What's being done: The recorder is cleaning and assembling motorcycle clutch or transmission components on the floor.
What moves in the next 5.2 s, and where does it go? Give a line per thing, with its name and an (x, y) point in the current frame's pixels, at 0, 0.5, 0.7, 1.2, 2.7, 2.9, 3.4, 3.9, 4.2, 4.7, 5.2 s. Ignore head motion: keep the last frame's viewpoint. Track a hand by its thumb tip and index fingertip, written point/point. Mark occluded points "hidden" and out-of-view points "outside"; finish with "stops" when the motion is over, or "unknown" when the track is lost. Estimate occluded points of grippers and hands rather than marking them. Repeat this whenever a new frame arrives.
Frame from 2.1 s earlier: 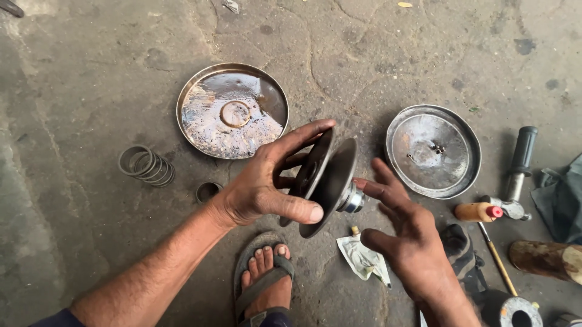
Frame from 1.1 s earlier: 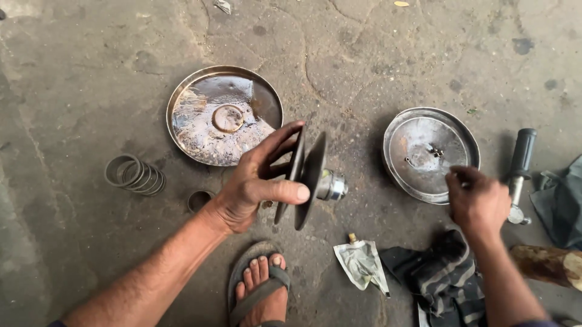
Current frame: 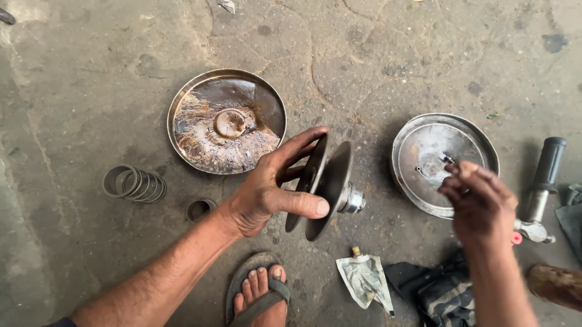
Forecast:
steel double-disc clutch pulley: (326, 189) (330, 200) (327, 203) (323, 203) (331, 209) (330, 211) (332, 209) (334, 208) (342, 214) (330, 222) (329, 212)
small steel guide pin: (452, 164) (414, 196) (415, 203) (397, 218) hidden hidden hidden hidden hidden hidden hidden
left hand: (313, 209)/(323, 130) (317, 223)/(332, 138) (314, 226)/(331, 141) (317, 224)/(328, 146) (310, 245)/(342, 149) (307, 245)/(341, 148) (310, 247)/(343, 147) (310, 252)/(344, 146) (312, 262)/(354, 156) (308, 287)/(350, 166) (309, 209)/(359, 155)
right hand: (462, 174)/(459, 167) (419, 204)/(418, 190) (420, 210)/(418, 197) (404, 223)/(399, 208) (352, 223)/(355, 205) (347, 232)/(356, 202) (352, 223)/(359, 208) (361, 219)/(367, 199) (371, 222)/(376, 181) (382, 236)/(342, 205) (306, 278)/(412, 158)

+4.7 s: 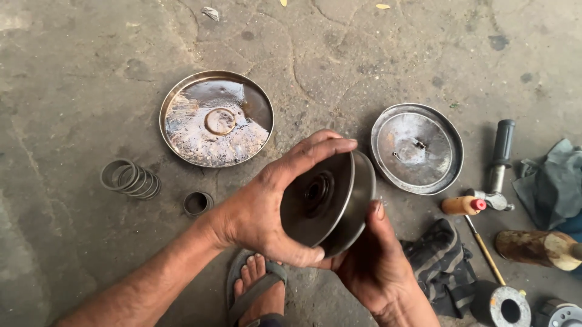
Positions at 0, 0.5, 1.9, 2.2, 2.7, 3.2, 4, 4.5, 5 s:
steel double-disc clutch pulley: (329, 201) (330, 188) (301, 177) (299, 174) (296, 174) (296, 180) (306, 196) (299, 185) (308, 186)
crumpled grease pouch with nozzle: (353, 252) (353, 252) (374, 232) (352, 231) (343, 241) (359, 231) (344, 190) (383, 235) (407, 221)
left hand: (315, 257)/(347, 145) (320, 174)/(351, 139) (302, 163)/(310, 130) (298, 160)/(306, 128) (295, 157)/(305, 129) (299, 171)/(305, 124) (320, 193)/(323, 149) (313, 182)/(316, 140) (324, 177)/(321, 137)
right hand: (378, 209)/(336, 190) (311, 254)/(399, 135) (364, 225)/(358, 213) (375, 229)/(347, 216) (352, 235)/(334, 221) (373, 230)/(368, 202) (380, 226)/(341, 191) (393, 246)/(389, 214) (299, 237)/(330, 176)

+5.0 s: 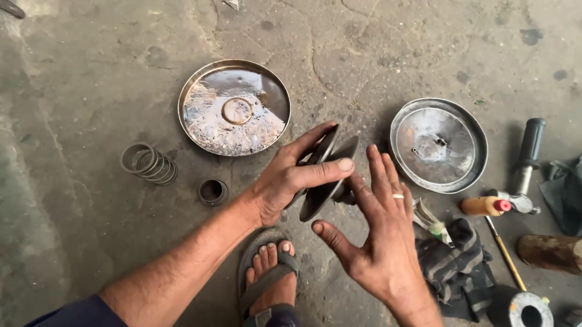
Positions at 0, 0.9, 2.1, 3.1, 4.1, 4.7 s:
steel double-disc clutch pulley: (326, 176) (322, 175) (326, 158) (330, 161) (336, 168) (337, 172)
small steel guide pin: hidden hidden (437, 142) (448, 151) (444, 175) (429, 202)
left hand: (344, 166)/(340, 127) (338, 162)/(334, 128) (335, 146)/(330, 111) (338, 148)/(336, 114) (347, 159)/(347, 120) (350, 165)/(348, 125)
right hand: (315, 227)/(348, 166) (317, 232)/(349, 164) (442, 146)/(448, 140) (451, 153)/(456, 150) (450, 180)/(447, 170) (437, 207)/(436, 196)

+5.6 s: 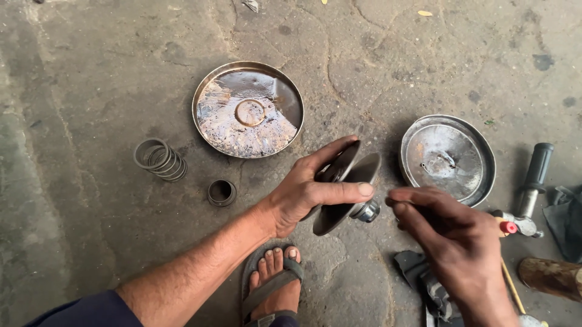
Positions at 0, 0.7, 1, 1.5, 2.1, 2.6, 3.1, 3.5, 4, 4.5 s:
steel double-disc clutch pulley: (344, 190) (339, 187) (340, 188) (344, 188) (349, 185) stops
left hand: (362, 192)/(358, 141) (364, 180)/(349, 145) (364, 178)/(350, 144) (368, 179)/(350, 142) (373, 190)/(355, 135) (373, 187)/(359, 132) (376, 197)/(357, 131) (375, 193)/(354, 129) (374, 180)/(359, 134) (376, 193)/(350, 128)
right hand: (404, 212)/(400, 196) (367, 205)/(391, 181) (367, 206)/(385, 177) (367, 200)/(373, 179) (372, 199)/(376, 184) (379, 202)/(390, 182) (376, 203)/(382, 183) (370, 197)/(379, 185) (370, 192)/(378, 181) (370, 202)/(378, 183)

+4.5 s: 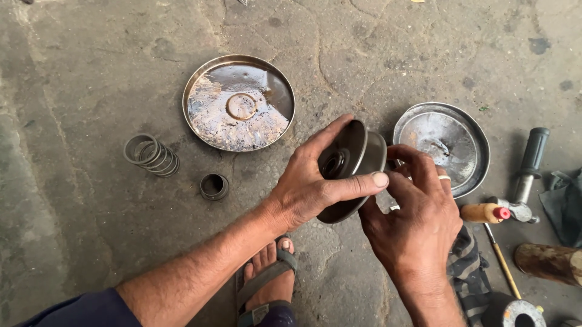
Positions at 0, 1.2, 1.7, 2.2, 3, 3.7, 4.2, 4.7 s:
steel double-disc clutch pulley: (351, 174) (378, 178) (350, 181) (333, 170) (329, 173) (327, 174) (320, 167) (318, 161)
crumpled grease pouch with nozzle: (395, 209) (395, 209) (395, 209) (415, 217) (412, 225) (386, 230) (391, 234) (380, 230)
left hand: (374, 184)/(347, 119) (371, 242)/(377, 125) (362, 164)/(357, 131) (339, 147)/(341, 126) (340, 152)/(337, 130) (339, 152)/(338, 133) (327, 139)/(336, 135) (323, 134)/(333, 132)
right hand: (369, 194)/(377, 175) (392, 204)/(393, 194) (354, 225)/(382, 182) (399, 230)/(442, 205) (405, 222)/(386, 215) (376, 225)/(360, 211) (382, 233)/(397, 189) (373, 222)/(366, 205)

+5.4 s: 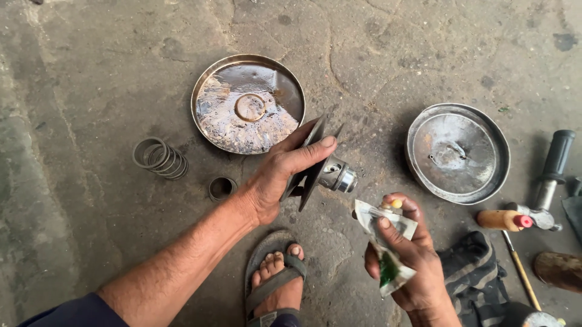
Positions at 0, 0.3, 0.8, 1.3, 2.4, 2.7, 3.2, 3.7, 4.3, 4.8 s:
steel double-disc clutch pulley: (319, 167) (330, 176) (334, 181) (336, 179) (327, 169) (317, 167) (318, 163) (323, 161) (323, 149) (345, 162)
crumpled grease pouch with nozzle: (386, 238) (375, 221) (378, 229) stops
small steel guide pin: (463, 155) (463, 155) (463, 155) (463, 155) (463, 155) (452, 161) hidden hidden hidden hidden
left hand: (330, 143)/(337, 129) (342, 158)/(343, 137) (355, 160)/(356, 146) (359, 158)/(358, 142) (343, 144)/(337, 127) (331, 142)/(325, 127) (332, 135)/(335, 127) (334, 131)/(341, 135) (304, 109)/(339, 124) (320, 123)/(352, 136)
right hand: (382, 226)/(386, 198) (382, 256)/(397, 187) (380, 235)/(359, 179) (366, 236)/(363, 173) (460, 170)/(467, 164) (456, 163)/(458, 158) (457, 165)/(464, 165) (427, 163)/(427, 156) (420, 172)/(424, 164) (360, 215)/(361, 205)

